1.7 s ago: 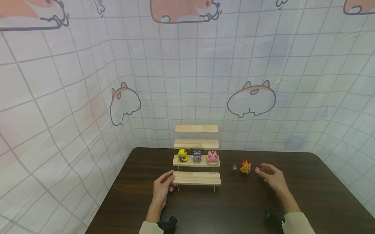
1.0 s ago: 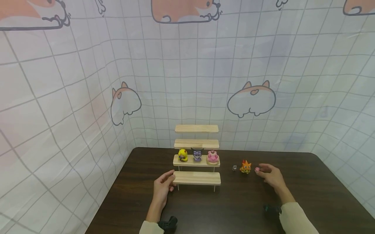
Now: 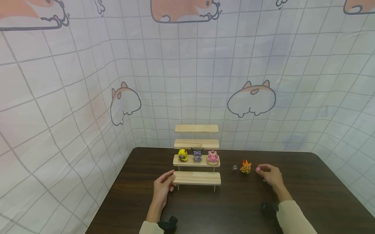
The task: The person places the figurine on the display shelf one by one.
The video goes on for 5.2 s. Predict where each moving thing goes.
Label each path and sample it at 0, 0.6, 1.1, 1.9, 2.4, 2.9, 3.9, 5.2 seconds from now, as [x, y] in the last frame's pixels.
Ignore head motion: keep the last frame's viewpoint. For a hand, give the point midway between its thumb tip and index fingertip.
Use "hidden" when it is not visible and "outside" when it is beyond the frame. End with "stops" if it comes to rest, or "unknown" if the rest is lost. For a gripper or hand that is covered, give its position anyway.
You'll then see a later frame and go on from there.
tiny pink figurine: [258, 170] [260, 169] [259, 169] [252, 162] [240, 163] [227, 166] [198, 178] [183, 173]
right hand: [254, 167] [255, 166] [254, 166] [248, 160] [236, 160] [224, 164] [196, 175] [182, 171]

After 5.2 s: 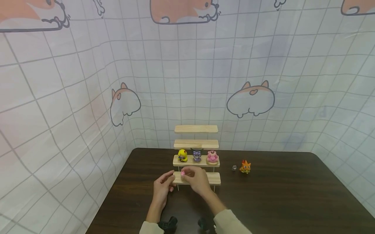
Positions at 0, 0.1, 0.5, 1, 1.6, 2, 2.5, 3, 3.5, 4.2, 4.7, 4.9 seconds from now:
right hand: [182, 171] [181, 171] [179, 172] [180, 172] [181, 172] [189, 175] [211, 180] [239, 172] [246, 168] [243, 165] stops

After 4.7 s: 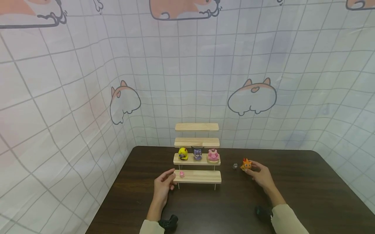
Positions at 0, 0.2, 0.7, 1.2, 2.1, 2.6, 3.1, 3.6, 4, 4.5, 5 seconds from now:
orange spiky figurine: [246, 165] [246, 165] [248, 165] [250, 166] [250, 162] [246, 158] [239, 157] [228, 159] [216, 164] [207, 169] [202, 172]
right hand: [244, 164] [244, 164] [246, 164] [248, 163] [248, 159] [245, 157] [238, 155] [227, 157] [215, 163] [207, 167] [202, 170]

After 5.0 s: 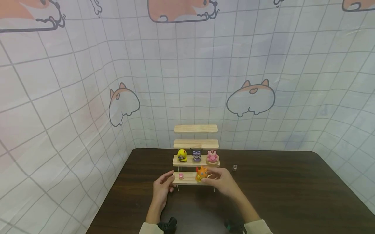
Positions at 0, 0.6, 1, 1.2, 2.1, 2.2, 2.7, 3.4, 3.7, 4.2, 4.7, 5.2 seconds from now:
right hand: [201, 172] [199, 171] [197, 171] [197, 171] [197, 171] [197, 171] [207, 174] [231, 163] [235, 162] [234, 165] stops

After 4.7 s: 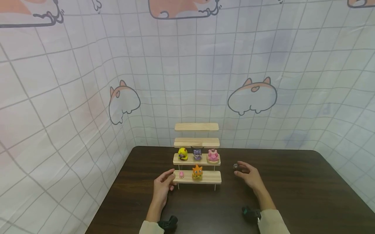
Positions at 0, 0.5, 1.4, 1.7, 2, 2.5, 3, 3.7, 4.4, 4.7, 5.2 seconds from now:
tiny gray figurine: [236, 166] [236, 166] [236, 166] [237, 166] [237, 166] [237, 170] [236, 171] [231, 167] [220, 169] [215, 171] [212, 173]
right hand: [234, 165] [233, 164] [233, 164] [233, 164] [233, 164] [233, 167] [232, 168] [227, 166] [216, 167] [212, 169] [209, 171]

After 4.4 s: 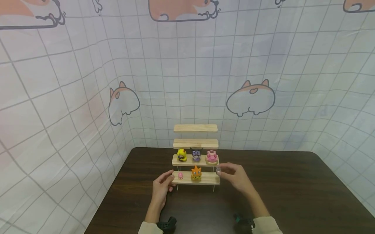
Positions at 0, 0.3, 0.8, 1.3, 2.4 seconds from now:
tiny gray figurine: [219, 170] [214, 172] [211, 173] stops
right hand: [215, 168] [211, 170] [208, 171] stops

